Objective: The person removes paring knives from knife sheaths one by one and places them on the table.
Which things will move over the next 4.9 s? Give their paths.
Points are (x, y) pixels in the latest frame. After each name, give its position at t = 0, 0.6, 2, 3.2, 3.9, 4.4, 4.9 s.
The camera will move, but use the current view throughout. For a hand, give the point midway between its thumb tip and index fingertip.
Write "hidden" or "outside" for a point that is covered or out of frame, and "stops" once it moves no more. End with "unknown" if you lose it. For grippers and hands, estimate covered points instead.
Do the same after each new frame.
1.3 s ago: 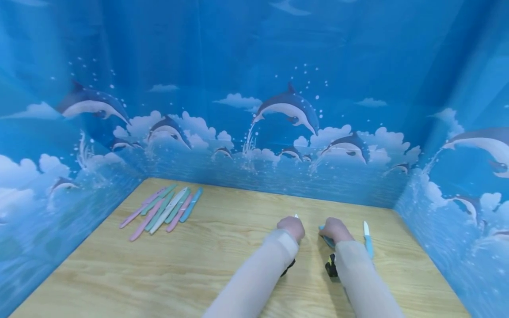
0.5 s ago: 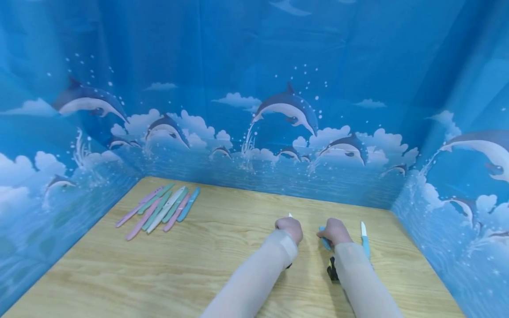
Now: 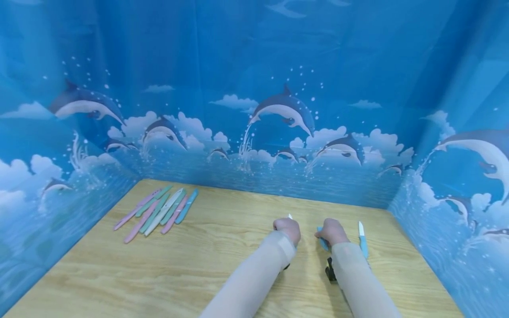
blue paring knife: (185, 209) (185, 209) (185, 209) (185, 209) (189, 206) (193, 207) (197, 208)
blue knife sheath: (192, 198) (192, 198) (192, 198) (192, 198) (193, 198) (199, 200) (205, 202)
left hand: (289, 234) (293, 235) (275, 205) (180, 203) (189, 212) unknown
right hand: (319, 237) (319, 236) (317, 235) (318, 234) (317, 234) (318, 234) (319, 226)

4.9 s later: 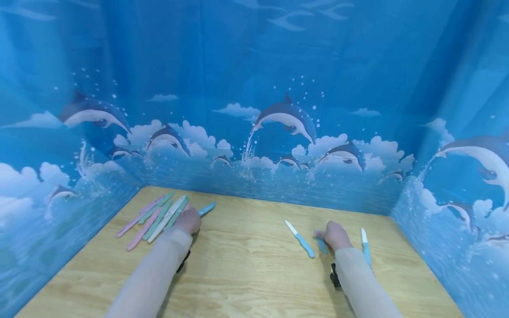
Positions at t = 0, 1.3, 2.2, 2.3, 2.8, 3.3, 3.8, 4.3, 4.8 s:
blue paring knife: (200, 215) (255, 229) (263, 239) (263, 239) (264, 242) stops
blue knife sheath: (208, 209) (272, 227) (276, 240) (277, 239) (277, 243) stops
left hand: (192, 216) (253, 232) (263, 241) (264, 241) (265, 243) stops
right hand: (322, 233) (284, 224) (274, 240) (274, 241) (275, 248) stops

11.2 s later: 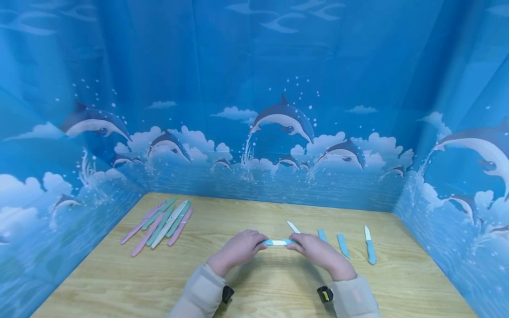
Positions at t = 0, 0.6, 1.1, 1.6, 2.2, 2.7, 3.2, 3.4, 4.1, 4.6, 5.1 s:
blue paring knife: (269, 243) (268, 242) (268, 242) (267, 243) (267, 243) (266, 242) (265, 242) (265, 241) (255, 233) (261, 229) (268, 234)
blue knife sheath: (290, 242) (291, 242) (291, 242) (291, 243) (292, 242) (293, 242) (294, 241) (295, 241) (301, 233) (288, 230) (284, 234)
left hand: (267, 246) (266, 246) (266, 246) (265, 246) (265, 246) (264, 244) (262, 244) (261, 244) (253, 240) (258, 238) (266, 239)
right hand: (287, 248) (287, 247) (288, 247) (288, 248) (289, 248) (290, 248) (291, 248) (293, 246) (299, 237) (290, 230) (284, 231)

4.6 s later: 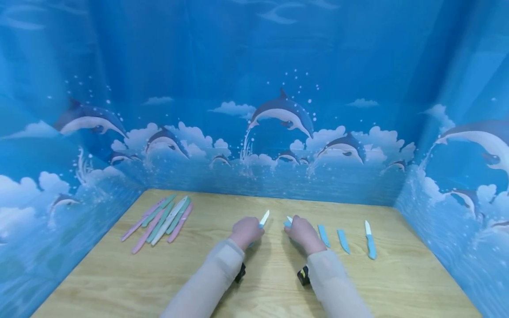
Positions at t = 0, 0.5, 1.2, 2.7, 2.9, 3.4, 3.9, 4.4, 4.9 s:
blue paring knife: (290, 220) (290, 220) (305, 218) (301, 229) stops
blue paring knife: (261, 225) (268, 229) (273, 228) stops
pink knife in sheath: (180, 223) (180, 223) (180, 223) (180, 223) (180, 223) (180, 223) (186, 213) (192, 215) (193, 211)
left hand: (258, 234) (265, 235) (272, 233) (217, 204) (205, 205) (190, 213) (189, 218) (188, 220) (188, 215)
right hand: (290, 225) (284, 226) (287, 233) (286, 233) (286, 233) (286, 233) (286, 233) (284, 232) (288, 215)

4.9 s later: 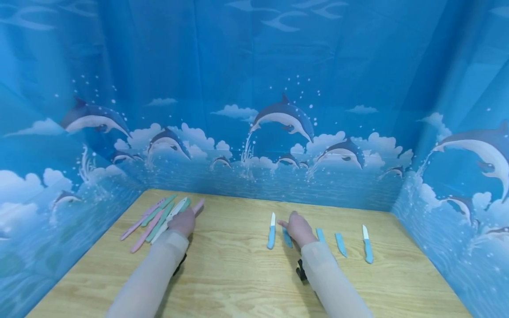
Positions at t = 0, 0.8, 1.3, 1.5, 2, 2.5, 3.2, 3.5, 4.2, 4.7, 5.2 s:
pink knife in sheath: (196, 209) (233, 221) (254, 233) (264, 237) (267, 243) (268, 247) stops
left hand: (188, 215) (227, 227) (245, 236) (252, 239) (263, 242) (265, 245) stops
right hand: (287, 218) (273, 226) (271, 233) (270, 235) (269, 243) (271, 247) stops

